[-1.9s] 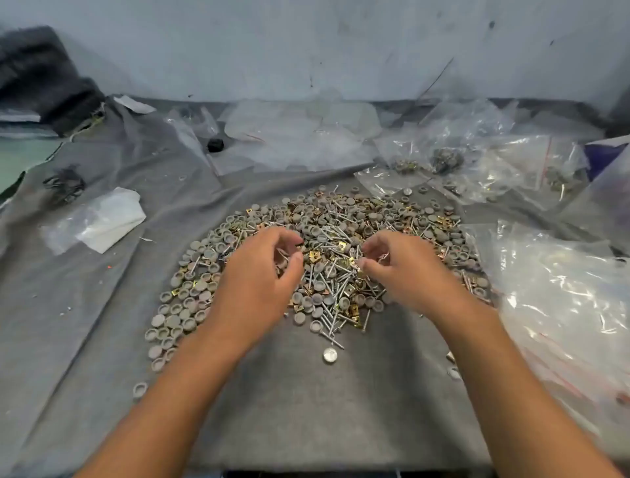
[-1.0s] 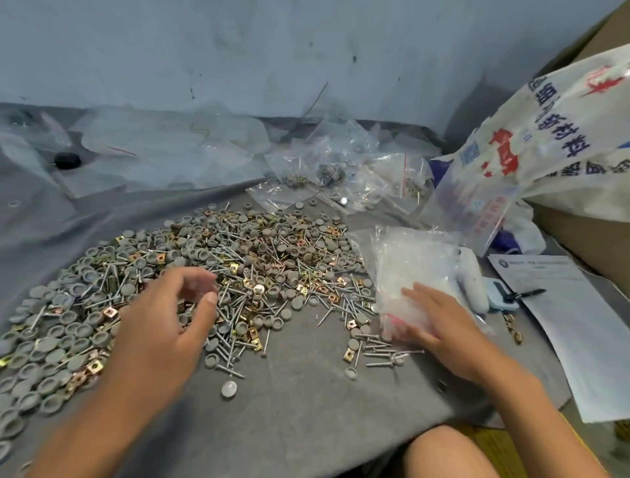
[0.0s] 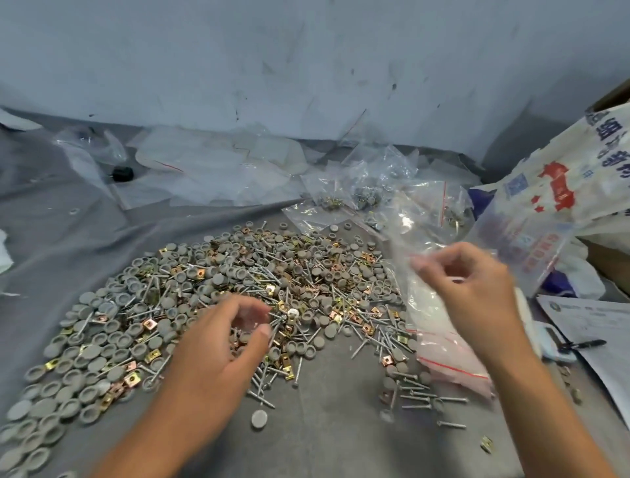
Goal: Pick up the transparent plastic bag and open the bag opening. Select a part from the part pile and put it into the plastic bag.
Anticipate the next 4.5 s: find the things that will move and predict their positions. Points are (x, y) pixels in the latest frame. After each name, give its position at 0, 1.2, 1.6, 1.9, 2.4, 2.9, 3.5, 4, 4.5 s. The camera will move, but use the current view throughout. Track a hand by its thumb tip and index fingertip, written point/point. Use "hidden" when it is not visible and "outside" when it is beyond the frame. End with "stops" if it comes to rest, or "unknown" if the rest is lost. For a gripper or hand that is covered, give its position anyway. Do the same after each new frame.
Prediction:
small clear zip bag: (418, 241) (164, 269) (163, 285) (210, 297) (216, 305) (145, 267) (176, 315) (181, 314) (189, 320)
silver screw: hidden hidden hidden (244, 287) (231, 320) hidden hidden hidden hidden
silver screw: hidden hidden hidden hidden hidden hidden hidden (261, 292) (221, 317)
left hand: (277, 330)/(279, 316) (116, 274)/(124, 269) (140, 293)/(168, 271) (232, 322)/(232, 286) (238, 339)/(238, 290) (141, 296)/(139, 247) (223, 325)/(229, 295) (235, 335)/(230, 292) (235, 329)/(228, 288)
right hand: (407, 261)/(420, 268) (264, 280)/(258, 263) (269, 272)/(262, 266) (258, 289)/(247, 287) (233, 325)/(237, 320) (238, 376)/(253, 347) (255, 353)/(263, 353) (260, 298)/(249, 317) (225, 328)/(232, 327)

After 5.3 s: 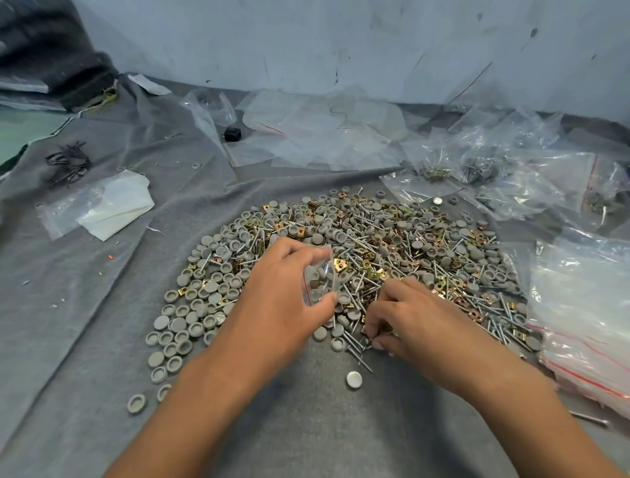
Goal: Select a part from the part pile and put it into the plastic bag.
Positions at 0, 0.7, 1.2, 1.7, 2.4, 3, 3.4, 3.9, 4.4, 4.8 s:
small clear zip bag: (315, 274) (316, 277) (319, 279) (263, 218) (308, 257) (311, 263) (230, 227) (282, 296) (282, 297) (261, 289)
silver screw: hidden (352, 272) (335, 275) hidden hidden hidden hidden hidden hidden hidden
left hand: (341, 292)/(335, 241) (348, 296)/(342, 246) (344, 294)/(341, 248) (275, 224)/(263, 187) (344, 300)/(349, 255) (337, 289)/(334, 236) (258, 249)/(248, 185) (311, 317)/(326, 259) (322, 320)/(332, 277) (326, 322)/(341, 299)
right hand: (361, 340)/(356, 324) (361, 277)/(353, 276) (339, 290)/(341, 259) (329, 338)/(325, 313) (334, 289)/(333, 284) (348, 285)/(346, 276) (319, 351)/(309, 322) (329, 352)/(317, 325) (330, 306)/(322, 299) (314, 316)/(320, 299)

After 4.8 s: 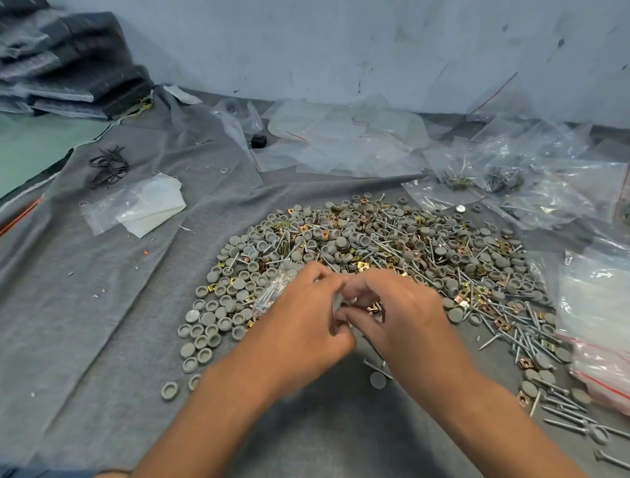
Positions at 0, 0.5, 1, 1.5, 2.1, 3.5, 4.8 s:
small clear zip bag: (290, 286) (313, 275) (315, 276) (319, 291) (324, 269) (319, 285) (324, 285)
left hand: (353, 321)/(367, 299) (324, 291)/(333, 241) (323, 291)/(331, 240) (342, 309)/(357, 265) (311, 277)/(342, 233) (341, 296)/(340, 260) (348, 297)/(343, 250)
right hand: (340, 315)/(348, 297) (345, 337)/(338, 305) (336, 346)/(340, 316) (333, 299)/(329, 279) (364, 277)/(348, 268) (334, 285)/(331, 272) (382, 253)/(382, 260)

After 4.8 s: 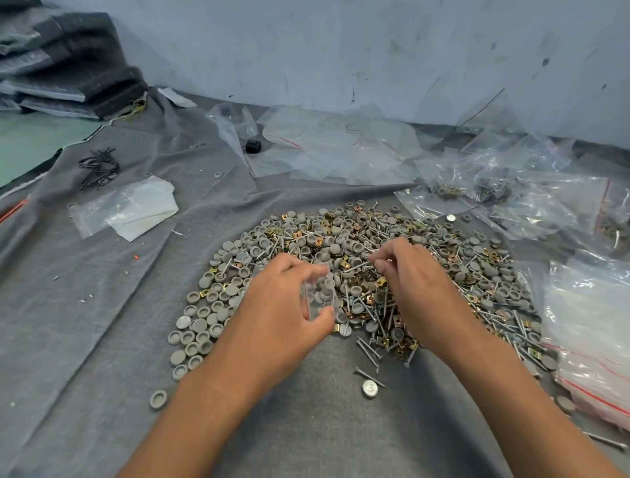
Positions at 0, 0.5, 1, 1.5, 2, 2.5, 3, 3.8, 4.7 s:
small clear zip bag: (318, 293) (319, 293) (320, 295) (318, 297) (311, 287) (299, 276) (297, 276) (307, 290) (334, 299)
left hand: (342, 305)/(337, 258) (341, 306)/(337, 260) (341, 306)/(337, 261) (338, 306)/(337, 269) (330, 300)/(326, 257) (313, 289)/(311, 251) (312, 288)/(311, 248) (326, 300)/(324, 257) (342, 278)/(324, 246)
right hand: (376, 261)/(375, 268) (363, 279)/(358, 266) (365, 285)/(364, 284) (333, 295)/(332, 284) (356, 334)/(356, 315) (329, 318)/(329, 319) (335, 371)/(320, 329) (326, 284)/(322, 272) (365, 256)/(358, 258)

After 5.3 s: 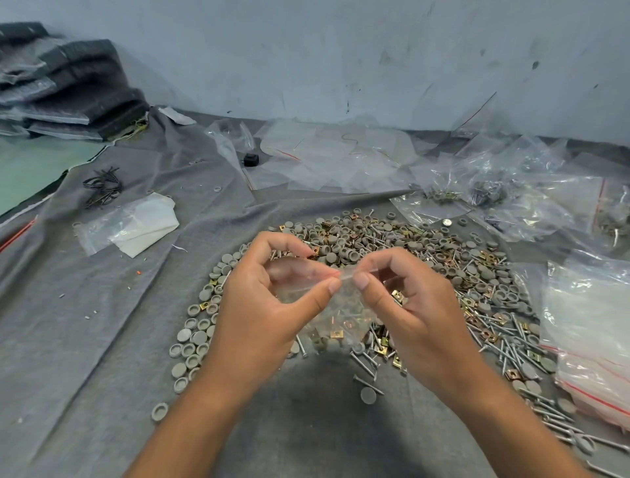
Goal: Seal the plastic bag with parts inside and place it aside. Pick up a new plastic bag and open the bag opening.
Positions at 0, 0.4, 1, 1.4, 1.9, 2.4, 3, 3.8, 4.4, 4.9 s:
small clear zip bag: (335, 310) (343, 301) (341, 311) (355, 303) (353, 312) (355, 317) (345, 319) (538, 208) (539, 215) (539, 215)
left hand: (343, 279)/(310, 250) (326, 268)/(295, 246) (336, 274)/(302, 250) (331, 269)/(283, 267) (336, 276)/(300, 262) (345, 285)/(312, 256) (346, 291)/(303, 277) (312, 268)/(295, 232) (325, 276)/(308, 239) unknown
right hand: (356, 271)/(351, 278) (371, 264)/(366, 265) (354, 280)/(353, 278) (375, 271)/(369, 270) (369, 276)/(362, 270) (358, 290)/(379, 247) (355, 291)/(373, 256) (570, 196)/(580, 193) (618, 322)/(619, 337) unknown

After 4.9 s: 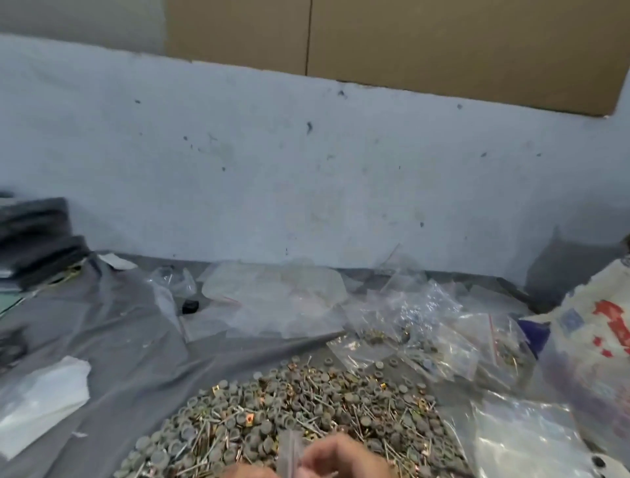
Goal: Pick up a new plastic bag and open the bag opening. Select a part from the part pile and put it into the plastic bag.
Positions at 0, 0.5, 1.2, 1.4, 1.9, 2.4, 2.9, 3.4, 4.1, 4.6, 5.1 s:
small clear zip bag: hidden hidden (224, 434) (254, 461) outside (257, 477) (233, 449) outside outside stops
silver screw: hidden hidden hidden hidden (304, 464) outside hidden hidden hidden hidden hidden
silver screw: hidden hidden hidden hidden hidden hidden hidden hidden outside outside (303, 474)

